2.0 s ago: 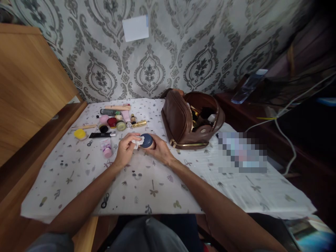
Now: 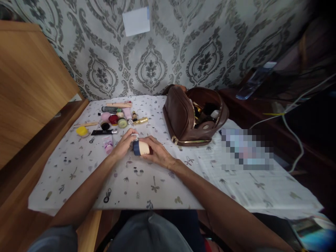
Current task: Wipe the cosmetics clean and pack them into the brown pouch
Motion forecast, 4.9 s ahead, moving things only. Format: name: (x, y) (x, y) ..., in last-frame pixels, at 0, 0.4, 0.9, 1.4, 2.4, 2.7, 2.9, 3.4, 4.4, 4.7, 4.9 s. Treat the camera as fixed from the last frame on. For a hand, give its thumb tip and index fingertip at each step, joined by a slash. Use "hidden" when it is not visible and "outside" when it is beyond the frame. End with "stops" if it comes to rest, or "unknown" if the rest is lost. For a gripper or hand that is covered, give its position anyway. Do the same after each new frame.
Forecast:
beige cosmetic jar with navy cap: (141, 148) (143, 144) (144, 144) (145, 143) stops
crumpled white wipe: hidden (137, 138) (135, 144) (136, 143) (135, 142) (135, 142) (136, 142) (138, 141) (137, 139) (138, 139) (141, 139)
right hand: (140, 156)/(138, 141) (140, 152)/(144, 139) (143, 148)/(144, 141) (144, 146)/(146, 132) (146, 141)/(146, 138) (145, 143)/(147, 132) (145, 143)/(147, 135) (145, 142)/(148, 137) (147, 142)/(147, 136) (147, 141)/(148, 136) (148, 139)/(149, 138)

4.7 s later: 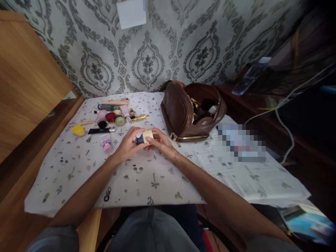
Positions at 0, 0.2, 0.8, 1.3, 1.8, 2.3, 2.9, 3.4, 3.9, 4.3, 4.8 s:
beige cosmetic jar with navy cap: (144, 137) (145, 138) (148, 139) (152, 137) (152, 135) (152, 133) (152, 133) (154, 133) (150, 135) (146, 139) (150, 135)
crumpled white wipe: (137, 137) (140, 137) (146, 137) (148, 135) (145, 135) (140, 133) (138, 135) (146, 135) (145, 133) (138, 135) (147, 135)
left hand: (146, 144)/(146, 131) (146, 143)/(148, 131) (143, 138)/(150, 129) (146, 141)/(150, 139) (145, 141)/(149, 141) (141, 138)/(141, 138) (141, 138)/(142, 129) (143, 140)/(149, 131) (142, 138)/(146, 127) (137, 133)/(140, 133) (145, 139)/(148, 126)
right hand: (146, 138)/(147, 133) (147, 136)/(148, 135) (149, 132)/(149, 136) (153, 128)/(149, 132) unknown

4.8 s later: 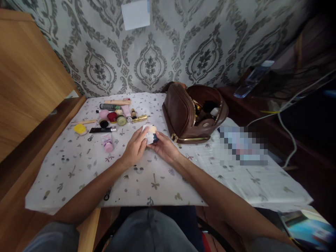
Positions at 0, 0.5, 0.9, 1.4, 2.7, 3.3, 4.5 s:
crumpled white wipe: (148, 135) (144, 130) (137, 133) (137, 133) (145, 136) (141, 133) (144, 136)
left hand: (146, 139)/(150, 126) (143, 137)/(148, 128) (137, 133)/(141, 130) (136, 134)/(141, 130) (141, 137)/(145, 134) (141, 135)/(143, 129) (146, 139)/(147, 130)
right hand: (154, 131)/(154, 132) (149, 136)/(150, 134) (149, 137)/(146, 135) (149, 137)/(145, 135) (148, 140)/(146, 134) (151, 134)/(149, 135) (152, 134)/(150, 133)

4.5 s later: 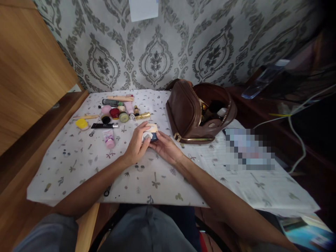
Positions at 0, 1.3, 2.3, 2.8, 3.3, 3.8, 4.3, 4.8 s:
beige cosmetic jar with navy cap: (152, 133) (149, 138) (154, 133) (151, 139) (150, 142) (149, 139) (149, 137) (155, 137)
left hand: (149, 138)/(150, 128) (142, 131)/(145, 126) (147, 134)/(152, 125) (142, 131)/(146, 125) (144, 130)/(147, 132) (148, 134)/(147, 129) (144, 134)/(145, 128) (150, 139)/(155, 132)
right hand: (155, 132)/(153, 131) (151, 136)/(147, 135) (156, 129)/(153, 131) (150, 142)/(147, 133) (146, 149)/(148, 135) (145, 147)/(152, 130) (148, 148)/(154, 133) (152, 143)/(157, 135)

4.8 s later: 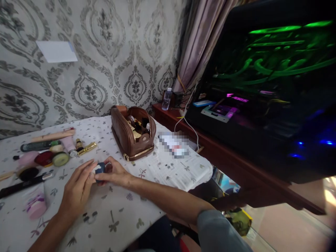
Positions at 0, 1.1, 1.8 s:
beige cosmetic jar with navy cap: (98, 170) (96, 173) (91, 181)
crumpled white wipe: (96, 169) hidden (85, 170)
right hand: (92, 181)/(103, 165) (90, 190)/(96, 163) (96, 187)/(91, 170)

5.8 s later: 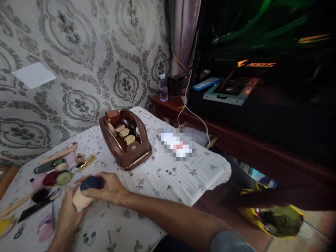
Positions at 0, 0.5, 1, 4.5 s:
beige cosmetic jar with navy cap: (87, 191) (85, 188) (93, 180) hidden
crumpled white wipe: (79, 208) (77, 204) hidden (90, 197)
left hand: (76, 184)/(82, 182) (66, 184)/(80, 182) unknown
right hand: (81, 195)/(90, 184) (78, 203)/(86, 177) (83, 190)/(93, 168) unknown

